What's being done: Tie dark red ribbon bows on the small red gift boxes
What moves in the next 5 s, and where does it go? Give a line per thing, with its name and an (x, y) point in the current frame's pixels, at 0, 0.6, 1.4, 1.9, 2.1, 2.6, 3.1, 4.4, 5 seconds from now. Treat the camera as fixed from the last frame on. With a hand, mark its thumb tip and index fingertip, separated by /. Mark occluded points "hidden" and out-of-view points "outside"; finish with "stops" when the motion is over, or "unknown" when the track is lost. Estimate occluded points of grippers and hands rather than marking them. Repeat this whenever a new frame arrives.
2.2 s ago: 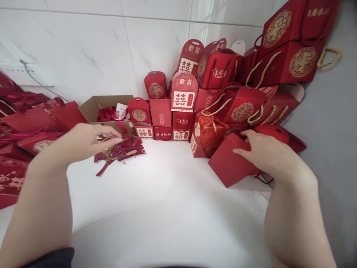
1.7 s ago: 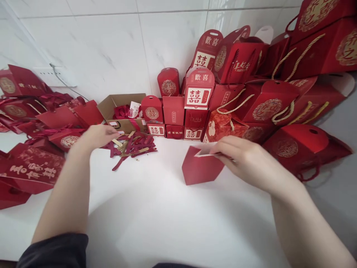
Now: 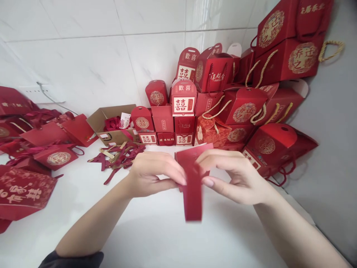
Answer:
small red gift box: (192, 164) (192, 164) (188, 174) (190, 172) (189, 174) (190, 174) (192, 169) (191, 175) (190, 172)
dark red ribbon strap: (193, 192) (197, 153) (202, 148) (205, 148) (204, 138) (211, 147) (237, 125) (194, 146) (196, 145)
left hand: (184, 184)/(190, 187) (188, 183)/(184, 171) (184, 164)/(191, 160) (178, 156)/(186, 150) (179, 159)/(189, 146) (184, 157)/(184, 147) (189, 161)/(187, 142) (187, 162)/(192, 165) (189, 160)/(188, 149)
right hand: (201, 182)/(195, 181) (195, 181)/(194, 184) (195, 163)/(193, 166) (197, 159)/(197, 158) (188, 162)/(189, 152) (189, 158)/(187, 145) (209, 150)/(206, 147) (198, 163)/(196, 161) (199, 159)/(199, 162)

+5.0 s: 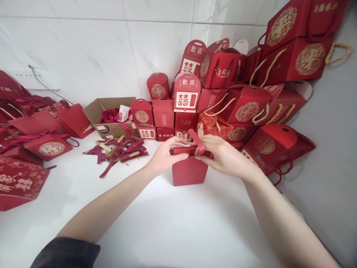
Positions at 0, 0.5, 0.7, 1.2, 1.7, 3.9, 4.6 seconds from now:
small red gift box: (190, 167) (190, 168) (191, 168) (188, 160) (196, 156) (183, 151) (177, 159)
dark red ribbon strap: (197, 141) (197, 142) (199, 138) (218, 131) (249, 146) (186, 193) (186, 193)
left hand: (189, 156)/(188, 145) (190, 156)/(194, 154) (190, 157)/(195, 155) (186, 150)/(189, 143) (183, 161)/(197, 165) (181, 164)/(187, 154) (165, 161)/(177, 158)
right hand: (199, 155)/(199, 158) (199, 156)/(198, 158) (200, 154)/(198, 155) (205, 143)/(205, 140) (217, 144)/(217, 135) (175, 164)/(168, 160) (175, 182)/(173, 185)

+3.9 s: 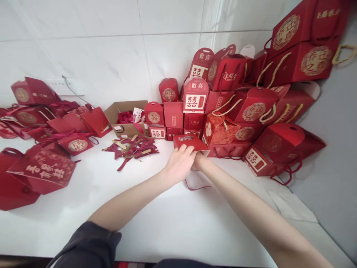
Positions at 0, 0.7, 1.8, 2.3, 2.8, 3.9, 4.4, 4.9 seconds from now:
small red gift box: (191, 148) (186, 154) (188, 152) (181, 131) (175, 132) (188, 156) (194, 158) (186, 150)
left hand: (189, 160)/(195, 151) (176, 155)/(186, 153) (173, 147)/(173, 134) (162, 123)/(183, 125) (161, 126)/(179, 124) (171, 145)/(186, 142) (176, 146)/(192, 144) (172, 138)/(189, 138)
right hand: (183, 160)/(177, 157) (184, 175)/(182, 178) (186, 157)/(176, 146) (183, 140)/(176, 137) (206, 138)/(188, 130) unknown

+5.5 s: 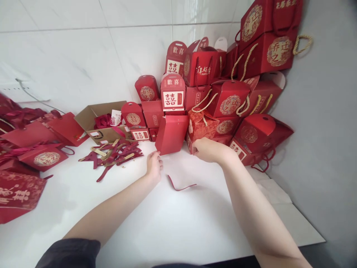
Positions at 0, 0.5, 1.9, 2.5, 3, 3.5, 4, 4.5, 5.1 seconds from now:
small red gift box: (172, 135) (166, 140) (172, 153) (170, 155) (169, 158) stops
dark red ribbon strap: (178, 189) (178, 189) (178, 189) (178, 189) (178, 189) (178, 189) (183, 185) (171, 144) (166, 138)
left hand: (160, 149)/(159, 150) (164, 144)/(160, 134) (153, 146)/(159, 142) (163, 148)/(163, 136) (167, 148)/(168, 142) (167, 146)/(169, 145) (167, 145)/(169, 145) (165, 147)/(169, 143) (166, 144)/(165, 150)
right hand: (199, 154)/(195, 157) (190, 146)/(183, 149) (196, 152)/(191, 150) (183, 147)/(184, 149) (183, 148)/(185, 147) (193, 160)/(191, 155) (193, 187)/(194, 192) (168, 148)/(170, 152) (175, 158)/(172, 150)

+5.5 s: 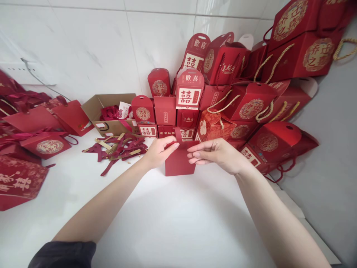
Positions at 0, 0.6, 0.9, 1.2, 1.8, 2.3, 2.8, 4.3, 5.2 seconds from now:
small red gift box: (180, 159) (182, 162) (182, 164) (182, 165) (183, 165) (181, 166) (182, 165) (186, 178) (186, 179)
dark red ribbon strap: (178, 136) (180, 138) (182, 138) (182, 139) (178, 143) (177, 143) (178, 143) (188, 152) (188, 153)
left hand: (179, 143)/(171, 151) (180, 146)/(172, 154) (182, 147)/(174, 155) (182, 148)/(176, 155) (185, 151)/(185, 152) (184, 152)/(180, 155) (185, 152)/(183, 152) (183, 160)/(180, 157) (182, 162)/(181, 159)
right hand: (194, 155)/(187, 150) (189, 151)/(189, 148) (190, 150)/(188, 150) (190, 152)/(186, 153) (192, 152)/(188, 153) (189, 154)/(183, 156) (191, 150)/(186, 148) (193, 153)/(192, 158) (193, 158)/(187, 158)

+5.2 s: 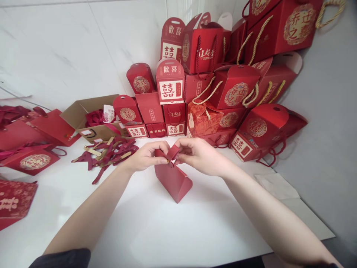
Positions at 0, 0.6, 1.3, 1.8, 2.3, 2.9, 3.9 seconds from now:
small red gift box: (173, 179) (173, 179) (173, 179) (174, 179) (174, 178) (174, 178) (172, 164)
dark red ribbon strap: (172, 152) (172, 152) (171, 151) (171, 151) (174, 152) (173, 152) (170, 140)
left hand: (169, 161)/(168, 159) (167, 161)/(167, 157) (168, 161)/(167, 157) (167, 160)/(166, 156) (167, 161)/(165, 157) (167, 161)/(166, 157) (167, 145)/(168, 153)
right hand: (178, 156)/(172, 158) (177, 161)/(173, 161) (175, 153)/(173, 156) (176, 153)/(174, 158) (180, 155)/(176, 156) (182, 156)/(175, 158) (177, 147)/(178, 150)

